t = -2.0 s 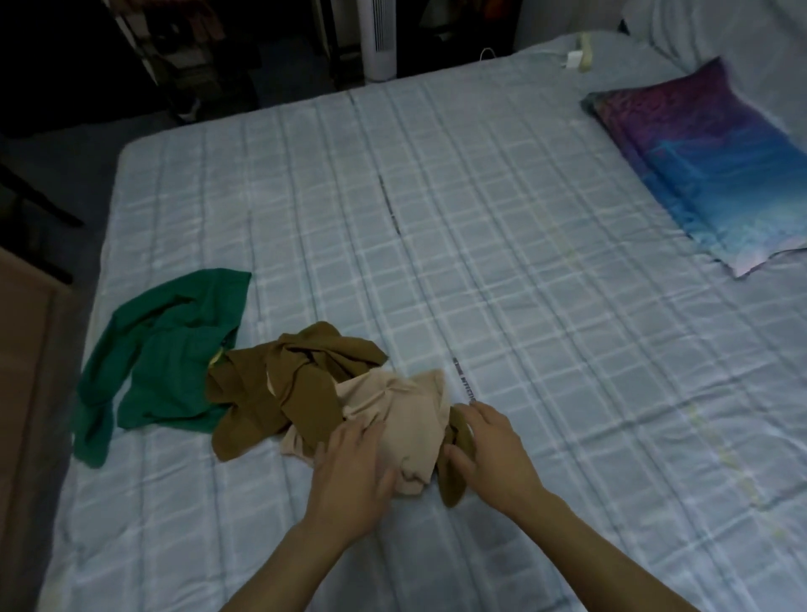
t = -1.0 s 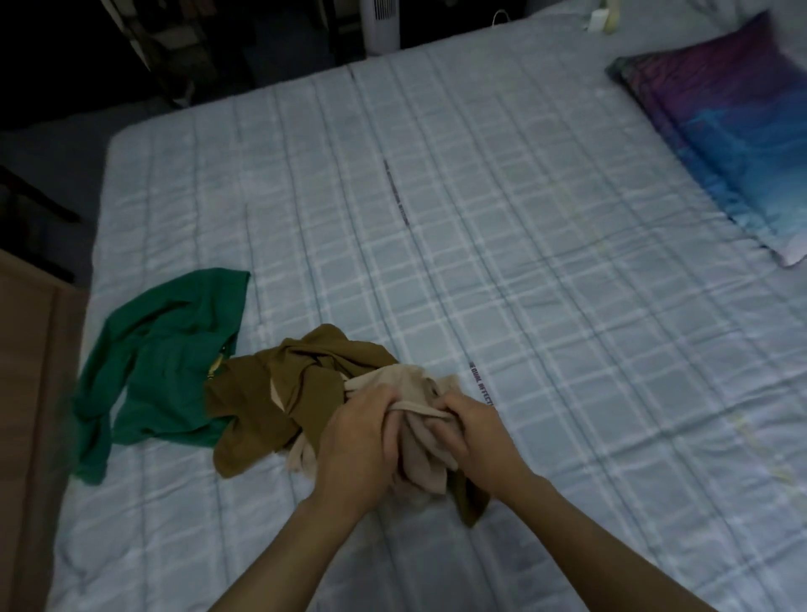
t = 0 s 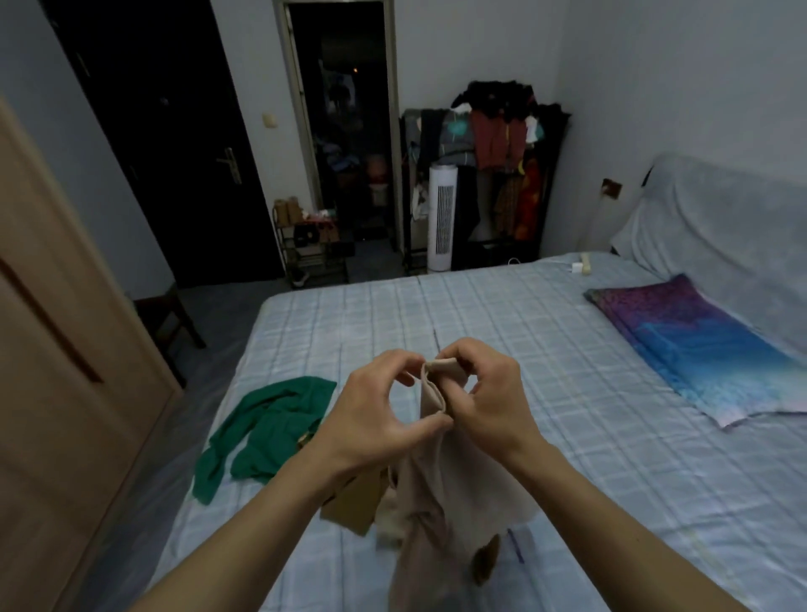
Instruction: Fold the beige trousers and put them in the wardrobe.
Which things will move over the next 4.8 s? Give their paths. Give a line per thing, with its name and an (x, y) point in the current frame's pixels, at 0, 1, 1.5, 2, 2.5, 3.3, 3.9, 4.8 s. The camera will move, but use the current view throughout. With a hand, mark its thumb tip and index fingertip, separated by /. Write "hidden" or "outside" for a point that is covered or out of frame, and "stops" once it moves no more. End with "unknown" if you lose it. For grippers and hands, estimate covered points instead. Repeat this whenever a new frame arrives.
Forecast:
beige garment: (451, 498) (359, 471) (371, 488) (412, 511) (375, 591) outside outside outside
left hand: (449, 415)/(438, 370) (296, 312)/(298, 318) (282, 332)/(279, 334) (276, 324)/(270, 316) (271, 385)/(277, 385) (234, 531)/(243, 531) (306, 550)/(295, 606) outside
right hand: (439, 370)/(437, 372) (431, 434)/(437, 431) (460, 387)/(466, 398) (490, 304)/(479, 294) (456, 378)/(467, 390) (492, 485)/(498, 506) (431, 534)/(442, 570) outside

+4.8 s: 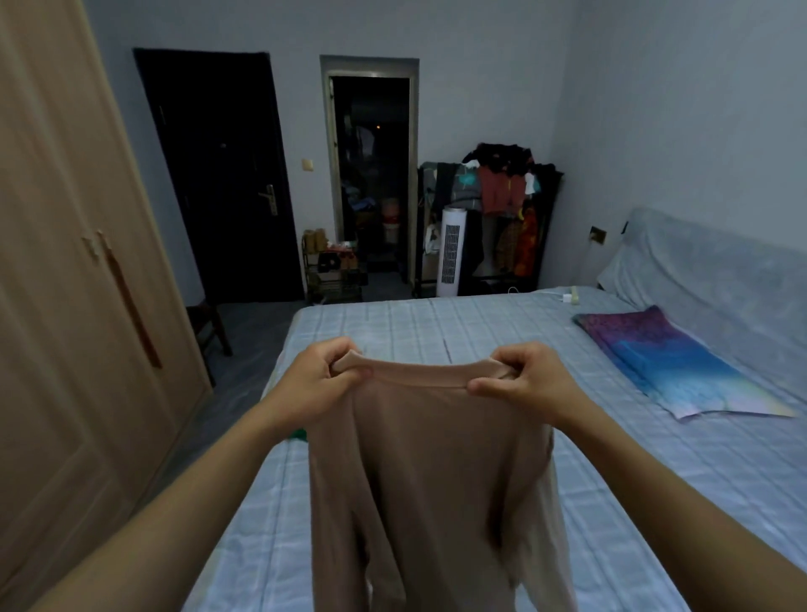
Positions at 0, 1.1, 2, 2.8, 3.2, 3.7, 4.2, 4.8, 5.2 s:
beige garment: (435, 498) (392, 491) (441, 469) (418, 458) (425, 460) (430, 453) (453, 468) (482, 495) (489, 458)
left hand: (368, 369)/(360, 375) (397, 353)/(401, 376) (426, 384)/(421, 347) (413, 327)/(411, 330) (399, 327)/(400, 331) (388, 320)/(388, 320) (435, 340)/(432, 348) (449, 370)/(432, 385) (439, 353)/(425, 367)
right hand: (469, 387)/(492, 387) (406, 369)/(408, 357) (445, 354)/(440, 337) (457, 412)/(460, 396) (461, 415)/(463, 404) (496, 363)/(499, 359) (504, 428)/(512, 430) (538, 418)/(538, 424) (527, 377)/(526, 381)

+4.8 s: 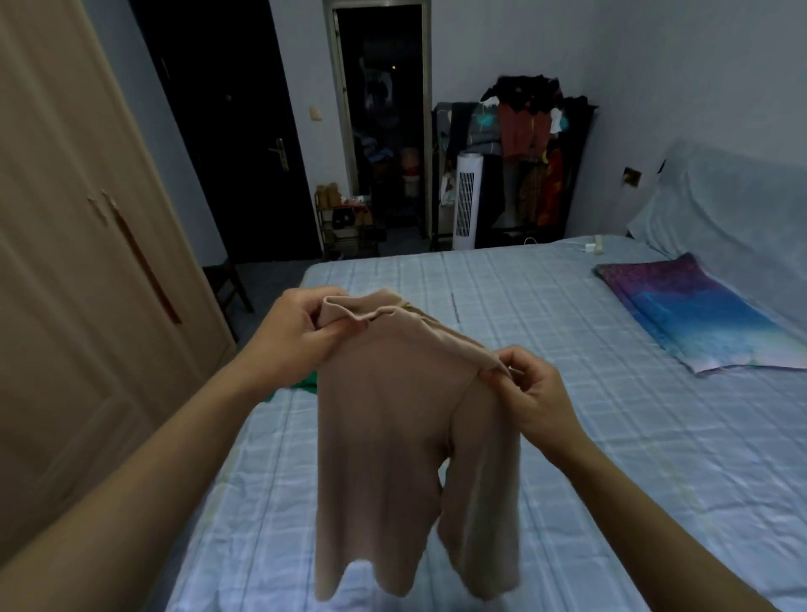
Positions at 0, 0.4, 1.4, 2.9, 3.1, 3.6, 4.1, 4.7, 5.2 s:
beige garment: (406, 442) (436, 406) (394, 346) (399, 557) (401, 552) (400, 527) (395, 537) (420, 525) (430, 520)
left hand: (367, 313)/(356, 330) (385, 299)/(374, 314) (362, 354)/(362, 351) (388, 545)/(383, 516) (389, 514)/(383, 487) (389, 516)/(383, 487) (388, 513)/(383, 487) (461, 463)/(464, 450) (478, 457)/(480, 444)
right hand: (484, 366)/(483, 372) (489, 324)/(488, 329) (447, 348)/(444, 347) (399, 547)/(404, 519) (400, 524)/(408, 495) (399, 530)/(407, 499) (398, 520)/(407, 496) (475, 466)/(492, 459) (486, 452)/(490, 458)

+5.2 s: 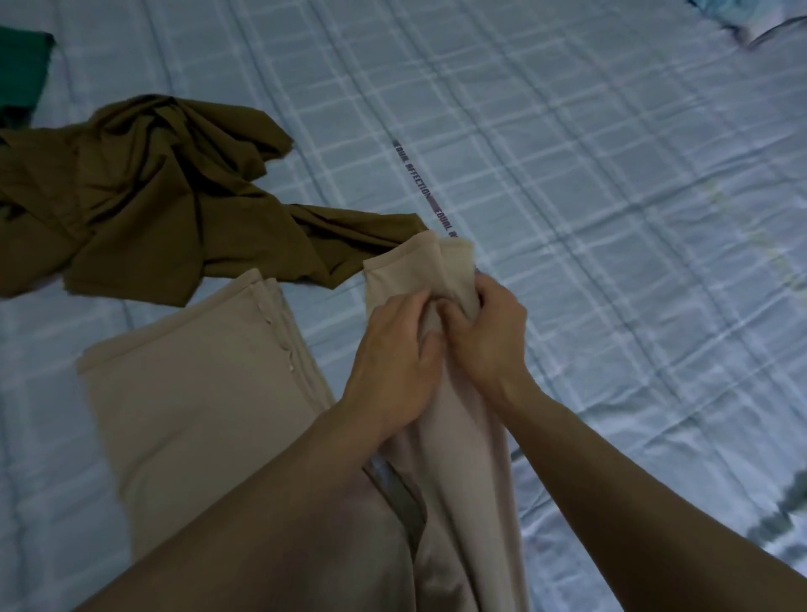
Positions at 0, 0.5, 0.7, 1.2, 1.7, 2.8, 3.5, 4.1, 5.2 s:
beige garment: (353, 517) (391, 527) (399, 539) outside (262, 584) outside outside outside outside
left hand: (436, 322)/(431, 285) (529, 292)/(516, 277) (542, 254)/(532, 261) (512, 198)/(540, 202) (113, 395)/(120, 376) (314, 536)/(300, 465) outside outside outside
right hand: (447, 300)/(461, 312) (515, 283)/(518, 297) (505, 277)/(498, 267) (554, 293)/(571, 228) (267, 442)/(282, 381) outside/(341, 530) outside outside outside

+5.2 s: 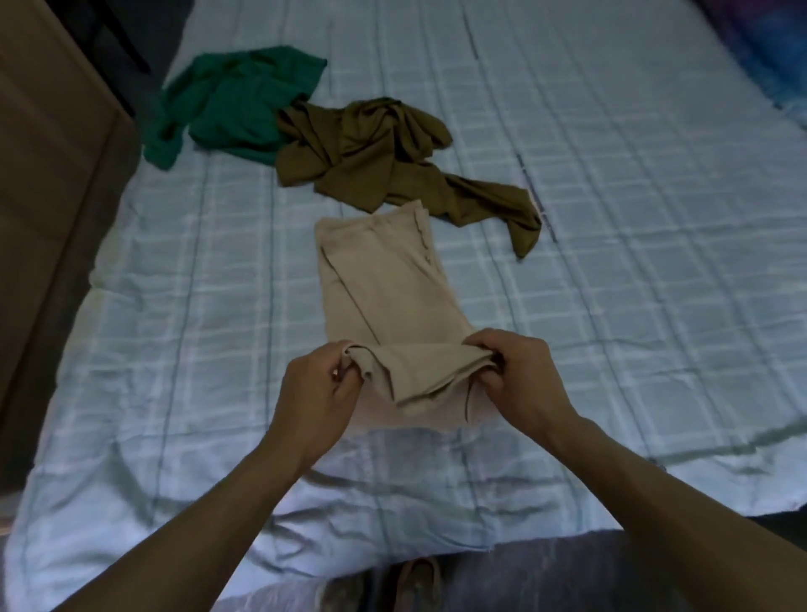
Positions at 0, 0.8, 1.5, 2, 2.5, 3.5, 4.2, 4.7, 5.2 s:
beige garment: (397, 322) (387, 295) (385, 298) (382, 286) (379, 286) (363, 239) (369, 238) stops
left hand: (351, 367)/(362, 377) (331, 226)/(328, 242) (375, 270)/(370, 238) (389, 343)/(382, 307) (360, 372)/(371, 337) (329, 221)/(333, 204) (366, 249)/(363, 219) (352, 249)/(363, 231) (345, 259)/(361, 235)
right hand: (482, 366)/(463, 350) (417, 214)/(426, 209) (383, 274)/(386, 241) (399, 336)/(399, 298) (445, 349)/(421, 314) (389, 207)/(385, 201) (375, 246)/(379, 209) (402, 273)/(382, 225) (398, 271)/(386, 224)

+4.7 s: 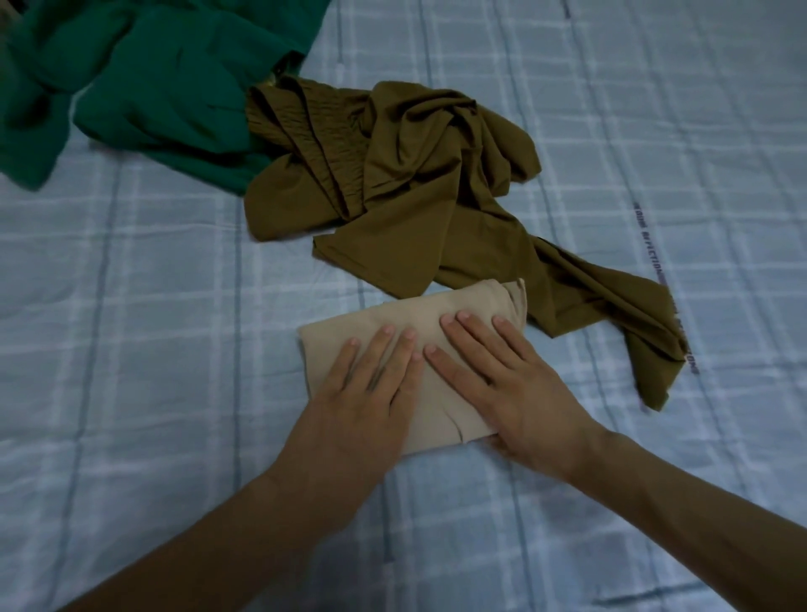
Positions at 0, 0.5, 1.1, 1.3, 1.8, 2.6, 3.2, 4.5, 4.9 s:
beige garment: (419, 372) (421, 371) (432, 361) (490, 397) hidden hidden hidden hidden hidden
left hand: (387, 400)/(404, 352) (374, 417)/(399, 360) (295, 447)/(364, 360) (200, 592)/(357, 405) unknown
right hand: (463, 423)/(437, 343) (460, 427)/(444, 345) (544, 400)/(489, 336) (667, 420)/(580, 339) unknown

